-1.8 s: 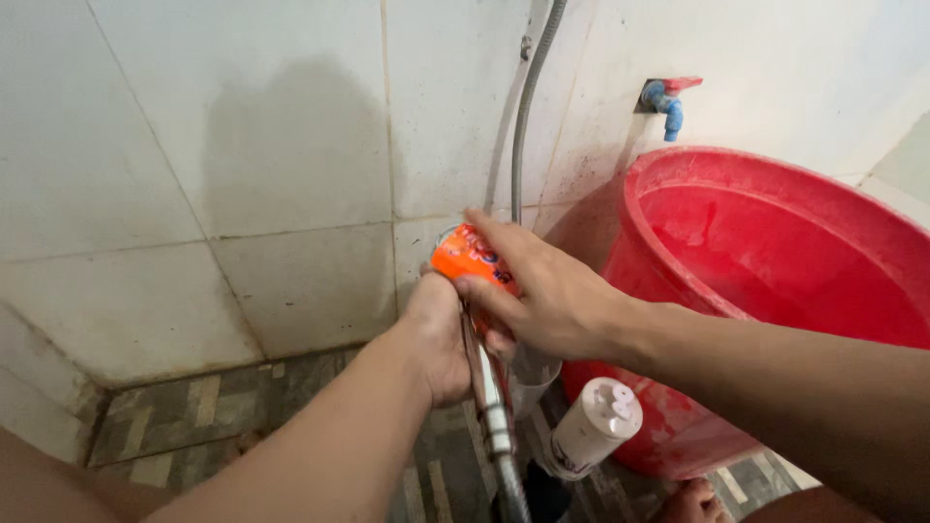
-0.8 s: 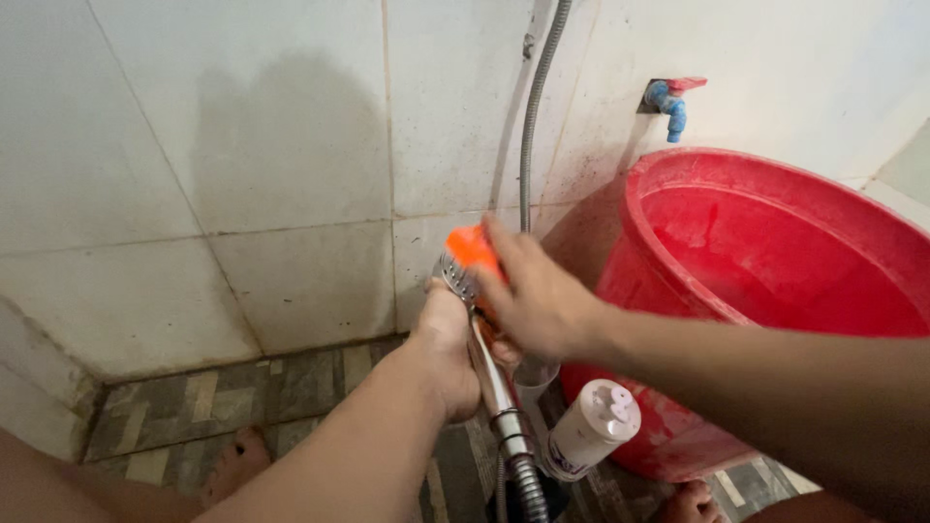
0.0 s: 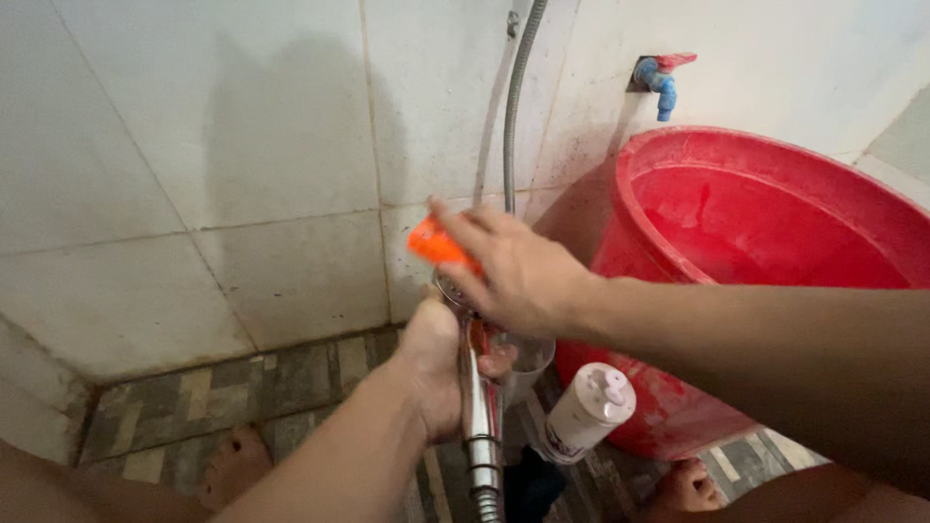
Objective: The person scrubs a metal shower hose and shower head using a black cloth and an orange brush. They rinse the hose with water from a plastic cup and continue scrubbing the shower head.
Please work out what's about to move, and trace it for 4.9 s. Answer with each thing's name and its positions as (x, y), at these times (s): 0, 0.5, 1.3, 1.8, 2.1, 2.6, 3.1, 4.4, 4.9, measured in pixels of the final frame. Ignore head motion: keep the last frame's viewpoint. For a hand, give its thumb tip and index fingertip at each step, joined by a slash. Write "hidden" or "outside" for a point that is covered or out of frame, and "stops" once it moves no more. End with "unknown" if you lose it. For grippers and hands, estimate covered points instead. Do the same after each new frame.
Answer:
chrome shower head with hose: (472, 346) (464, 347) (483, 326) (493, 347) (482, 381) (466, 363) (478, 344) (469, 364) (474, 395)
orange scrub brush: (443, 248) (442, 253) (484, 208) (480, 226) (469, 294) (461, 285) (525, 235) (489, 309) (499, 336)
left hand: (454, 268)/(502, 297) (468, 261)/(500, 293) (437, 277)/(510, 313) (452, 289)/(518, 315) (461, 286)/(516, 325) (445, 267)/(496, 304) (427, 294)/(499, 314) (470, 290)/(513, 318) (480, 319)/(530, 360)
right hand: (453, 265)/(452, 200) (459, 278)/(450, 210) (473, 227)/(488, 169) (475, 251)/(476, 178) (466, 316)/(460, 235) (466, 304)/(464, 229) (522, 218)/(537, 196) (494, 346)/(460, 277) (501, 364)/(460, 301)

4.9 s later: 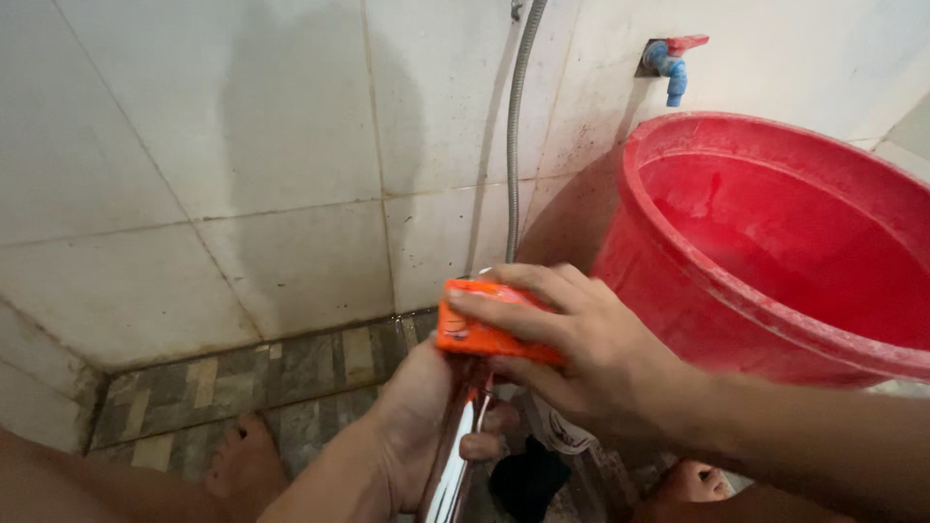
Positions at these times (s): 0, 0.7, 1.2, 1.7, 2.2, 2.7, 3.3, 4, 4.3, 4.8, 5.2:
chrome shower head with hose: (472, 385) (484, 355) (481, 341) (480, 346) (479, 332) (488, 332) (488, 360) (488, 368) (500, 371) (497, 333) (501, 309)
orange scrub brush: (497, 325) (514, 247) (529, 247) (542, 303) (557, 317) (567, 330) (523, 323) (555, 345) (534, 318) (599, 302) (614, 307)
left hand: (479, 309)/(530, 350) (451, 291)/(517, 330) (449, 271)/(518, 305) (436, 283)/(502, 316) (435, 280)/(509, 313) (451, 269)/(518, 325) (467, 284)/(521, 329) (437, 278)/(534, 355) (436, 255)/(548, 359) (522, 281)/(529, 349) (516, 347)/(492, 362)
right hand: (498, 354)/(457, 290) (505, 279)/(489, 209) (512, 271)/(537, 205) (535, 283)/(567, 257) (581, 270)/(529, 282) (594, 284)/(536, 297) (514, 338)/(501, 270) (545, 373)/(506, 313) (524, 352)/(488, 286) (568, 288)/(554, 298) (584, 291)/(578, 300)

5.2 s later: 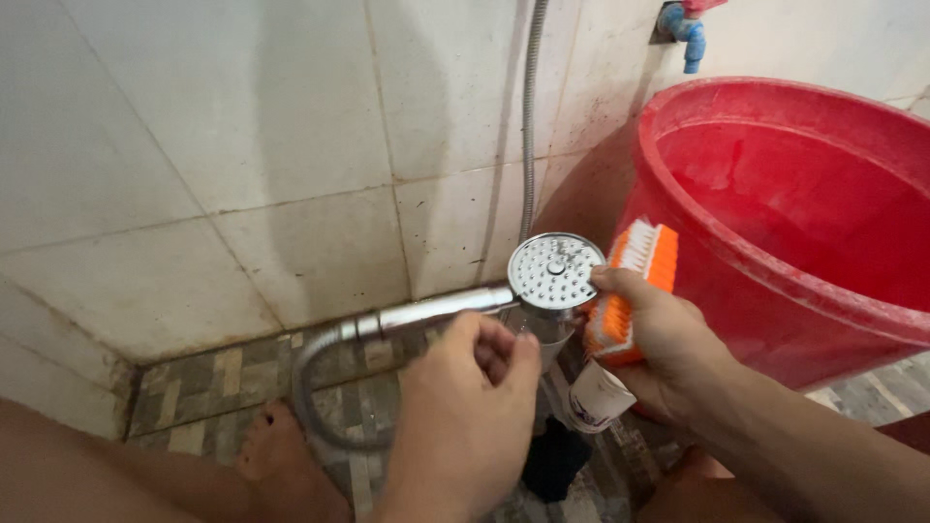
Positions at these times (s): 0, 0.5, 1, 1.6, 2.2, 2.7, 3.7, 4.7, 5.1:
chrome shower head with hose: (516, 293) (490, 296) (490, 311) (449, 307) (463, 318) (477, 338) (452, 318) (461, 289) (459, 249)
orange scrub brush: (632, 288) (623, 307) (546, 277) (513, 320) (525, 290) (520, 298) (517, 355) (597, 311) (518, 296)
left hand: (532, 331)/(508, 348) (359, 219)/(401, 259) (352, 208)/(411, 249) (337, 204)/(394, 246) (334, 211)/(391, 256) (355, 226)/(408, 270) (338, 214)/(394, 257) (407, 250)/(467, 252) (422, 228)/(492, 238)
right hand: (600, 272)/(595, 281) (599, 291)/(616, 287) (511, 309)/(496, 243) (521, 354)/(485, 277) (518, 330)/(500, 257) (518, 339)/(497, 261) (494, 362)/(475, 270) (573, 300)/(573, 305) (518, 321)/(514, 244)

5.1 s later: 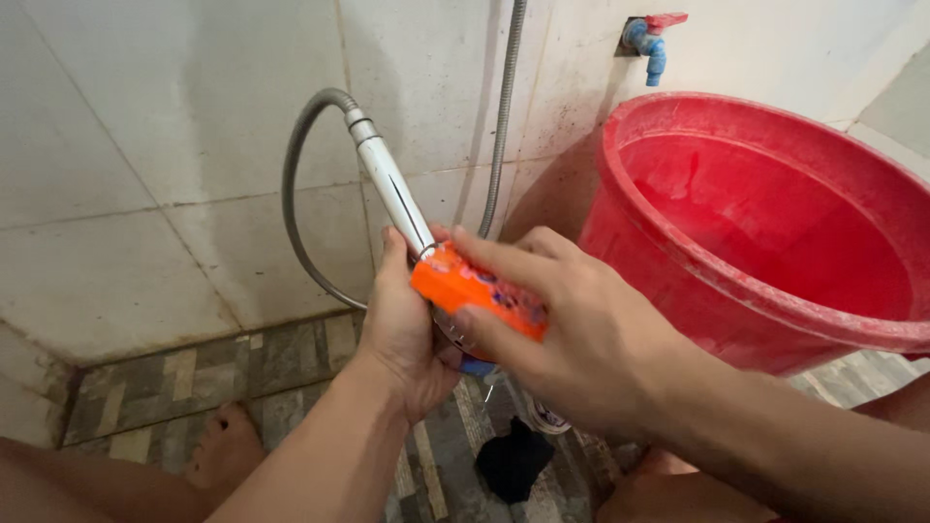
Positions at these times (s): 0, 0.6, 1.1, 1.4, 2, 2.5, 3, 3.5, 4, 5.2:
chrome shower head with hose: (421, 247) (431, 279) (422, 289) (422, 301) (396, 128) (400, 133) (414, 144) (420, 146) (417, 158) (400, 186)
orange scrub brush: (478, 293) (491, 268) (473, 287) (493, 293) (480, 161) (476, 214) (530, 208) (537, 169) (523, 140) (483, 170)
left hand: (385, 224)/(455, 237) (379, 235)/(439, 234) (379, 243)/(442, 243) (376, 262)/(435, 262) (332, 95)/(422, 67) (329, 76)/(424, 43) (330, 68)/(426, 33) (340, 78)/(432, 50) (339, 107)/(423, 82) (328, 140)/(408, 114)
right hand: (478, 317)/(476, 242) (476, 294)/(481, 221) (475, 320)/(472, 244) (473, 313)/(470, 240) (476, 206)/(465, 89) (481, 235)/(460, 106) (516, 238)/(511, 130) (497, 194)/(496, 73) (506, 190)/(513, 88) (461, 197)/(469, 129)

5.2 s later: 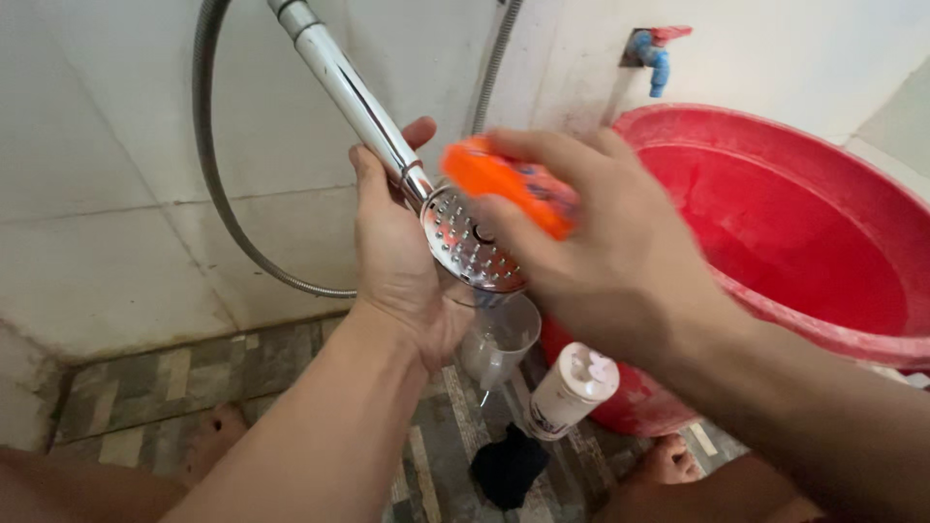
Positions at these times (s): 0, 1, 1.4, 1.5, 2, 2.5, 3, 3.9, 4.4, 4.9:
chrome shower head with hose: (424, 198) (440, 218) (441, 223) (441, 221) (443, 226) (446, 205) (420, 181) (408, 195) (406, 214) (414, 235)
orange scrub brush: (510, 186) (510, 208) (548, 218) (513, 196) (514, 200) (518, 193) (502, 219) (477, 246) (475, 264) (500, 299)
left hand: (358, 150)/(436, 127) (371, 176)/(443, 152) (374, 182)/(448, 153) (378, 182)/(453, 152) (373, 181)/(448, 151) (382, 166)/(455, 140) (378, 176)/(447, 150) (371, 199)/(443, 179) (358, 187)/(430, 170) (354, 181)/(428, 166)
right hand: (489, 212)/(498, 145) (488, 248)/(488, 172) (522, 254)/(527, 180) (492, 238)/(498, 163) (506, 243)/(511, 172) (486, 229)/(493, 150) (495, 264)/(496, 184) (461, 282)/(466, 205) (466, 303)/(471, 223) (497, 332)/(497, 246)

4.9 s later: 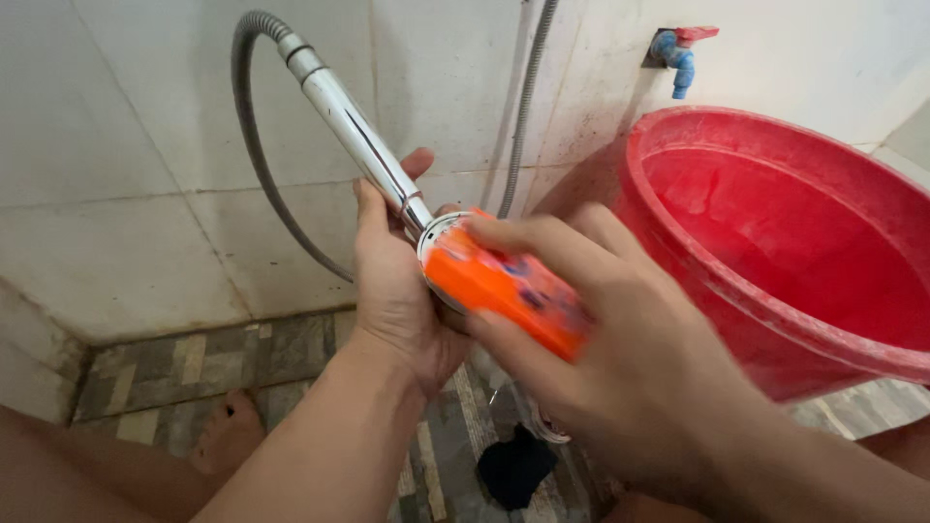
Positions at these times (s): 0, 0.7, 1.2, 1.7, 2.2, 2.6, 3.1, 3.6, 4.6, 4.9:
chrome shower head with hose: (421, 225) (448, 237) (438, 232) (429, 241) (422, 224) (420, 220) (435, 234) (426, 247) (433, 233) (424, 239)
orange scrub brush: (507, 291) (533, 227) (506, 222) (500, 247) (494, 277) (496, 288) (515, 282) (512, 276) (507, 233) (518, 260)
left hand: (363, 169)/(437, 157) (380, 187)/(455, 168) (373, 196)/(446, 173) (371, 192)/(450, 176) (373, 192)/(452, 173) (358, 158)/(444, 135) (384, 197)/(452, 175) (369, 199)/(439, 180) (374, 193)/(439, 172) (368, 198)/(438, 182)
right hand: (503, 323)/(505, 238) (506, 267)/(519, 201) (496, 272)/(501, 203) (490, 288)/(495, 215) (483, 313)/(485, 229) (469, 311)/(477, 226) (496, 312)/(498, 233) (494, 301)/(491, 230) (488, 273)/(490, 206) (501, 286)/(509, 217)

